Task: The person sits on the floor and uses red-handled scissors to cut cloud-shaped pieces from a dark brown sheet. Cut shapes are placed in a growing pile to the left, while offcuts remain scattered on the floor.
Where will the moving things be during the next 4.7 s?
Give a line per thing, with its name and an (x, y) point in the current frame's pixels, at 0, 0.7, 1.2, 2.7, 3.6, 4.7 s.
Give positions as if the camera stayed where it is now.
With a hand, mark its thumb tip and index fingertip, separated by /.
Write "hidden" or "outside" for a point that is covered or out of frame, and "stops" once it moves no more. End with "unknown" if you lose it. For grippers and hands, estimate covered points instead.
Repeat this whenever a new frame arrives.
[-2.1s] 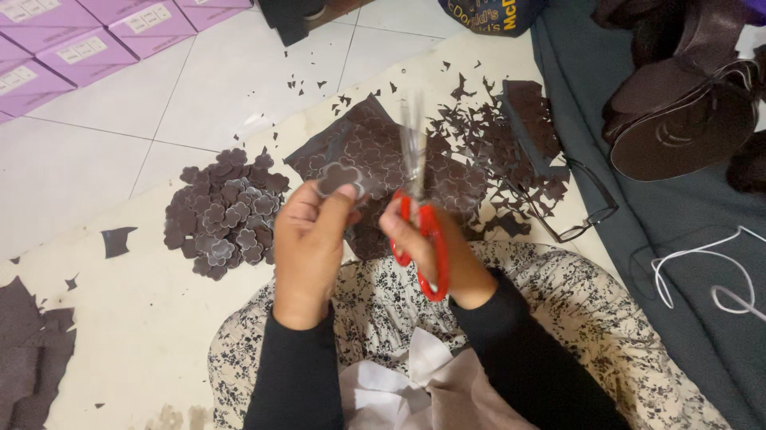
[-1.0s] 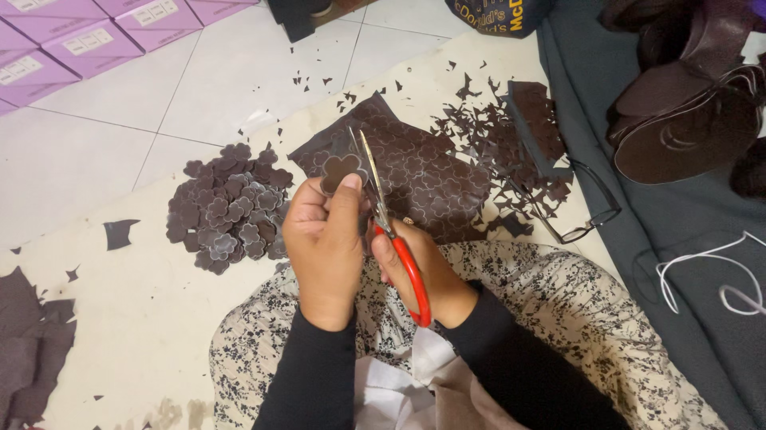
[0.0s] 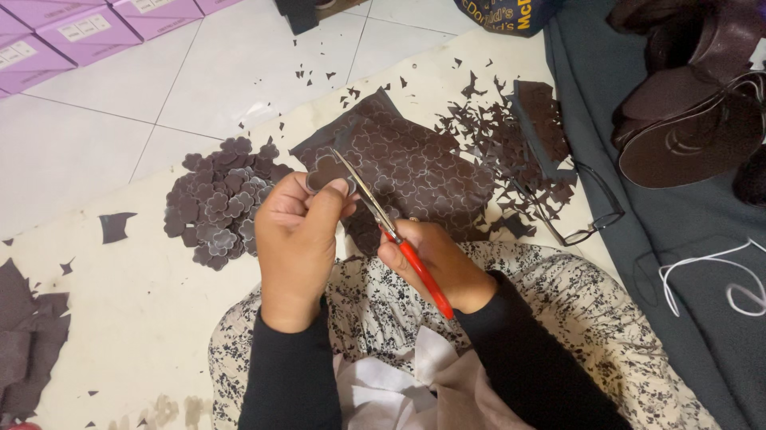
red-handled scissors: (396, 236) (399, 239) (402, 238) (405, 228) (471, 220) (463, 214)
small brown cloud-shaped piece: (329, 176) (335, 188) (336, 186) (354, 183) hidden hidden
dark brown sheet with traced outlines: (414, 171) (414, 171) (414, 171) (414, 171) (401, 186) (402, 181)
left hand: (337, 184)/(342, 188) (342, 195)/(347, 202) (344, 193)/(348, 196) (359, 187)/(360, 185) (349, 205)/(350, 195) (370, 216)/(356, 185)
right hand: (381, 251)/(394, 260) (385, 261)/(402, 267) (388, 252)/(404, 266) (389, 242)/(401, 254) (462, 218)/(463, 245) (445, 222)/(457, 232)

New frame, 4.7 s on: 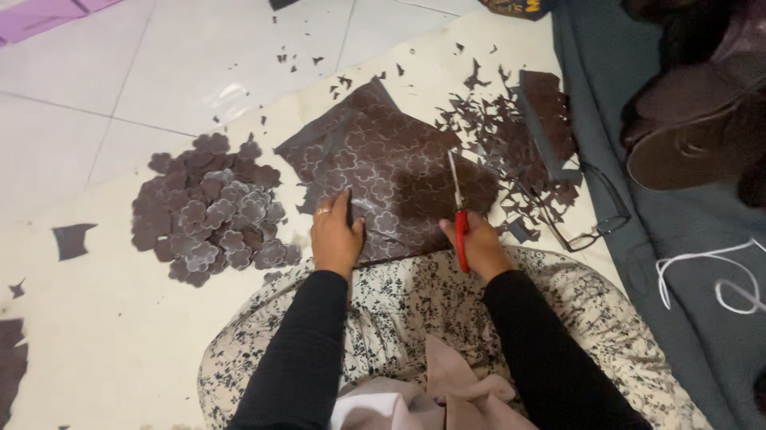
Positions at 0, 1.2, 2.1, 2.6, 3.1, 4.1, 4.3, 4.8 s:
red-handled scissors: (460, 211) (455, 201) (407, 271) (415, 271) (412, 274) (409, 268) (411, 267) (414, 261)
small brown piece with cloud outline: hidden (394, 213) (355, 214) (362, 211) (348, 213) (352, 217) (357, 216) (373, 207)
left hand: (363, 216)/(347, 183) (389, 207)/(390, 203) (356, 225)/(346, 211) (365, 223)/(354, 212) (351, 221)/(343, 215) (355, 226)/(342, 219) (359, 221)/(343, 220) (373, 216)/(357, 221)
right hand: (441, 220)/(452, 229) (424, 211)/(437, 223) (385, 310)/(397, 295) (398, 296)/(403, 287) (391, 294)/(402, 290) (391, 296)/(402, 290) (395, 292)/(402, 287) (393, 272)/(378, 262)

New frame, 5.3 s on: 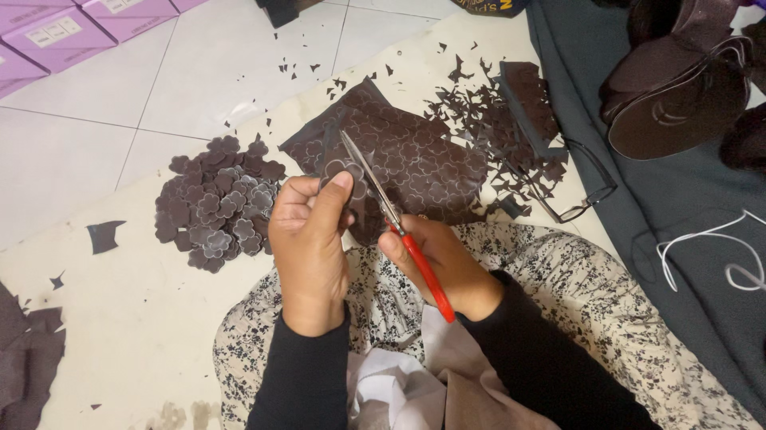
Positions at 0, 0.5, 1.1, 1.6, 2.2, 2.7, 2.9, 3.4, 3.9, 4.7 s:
red-handled scissors: (400, 229) (397, 229) (398, 221) (395, 231) (397, 238) (396, 246) (389, 244) (401, 236) (407, 233) (415, 246)
small brown piece with cloud outline: (343, 179) (338, 179) (346, 180) (332, 181) (330, 189) (324, 190) (326, 194) (345, 188) (364, 182) (360, 180)
left hand: (340, 176)/(331, 187) (339, 181)/(325, 188) (347, 178)/(337, 181) (342, 188)/(322, 152) (342, 198)/(318, 155) (332, 197)/(316, 156) (335, 201)/(316, 166) (351, 191)/(349, 192) (372, 185)/(367, 188) (364, 174)/(369, 182)
right hand: (382, 242)/(398, 258) (381, 241)/(409, 260) (383, 233)/(401, 254) (381, 251)/(395, 258) (382, 258)/(401, 267) (379, 263)/(398, 271) (373, 271)/(393, 266) (380, 250)/(388, 255) (387, 242)/(377, 243) (388, 255)/(373, 221)

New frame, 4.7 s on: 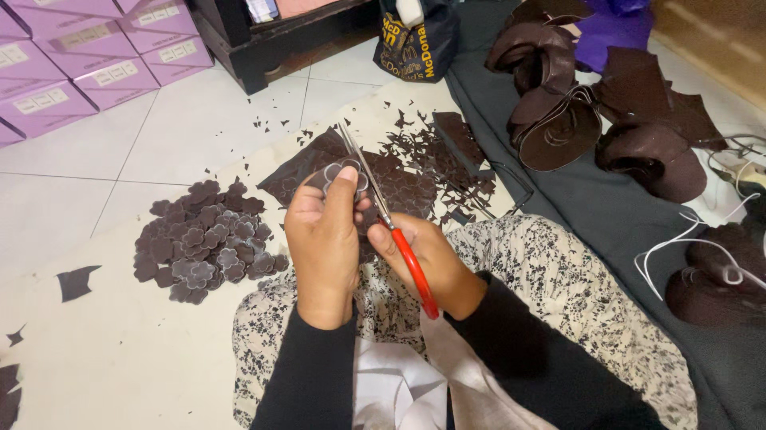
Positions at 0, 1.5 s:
small brown piece with cloud outline: (343, 178) (323, 181)
left hand: (347, 171)/(350, 180) (337, 184)/(331, 187)
right hand: (372, 231)/(354, 216) (376, 227)/(394, 250)

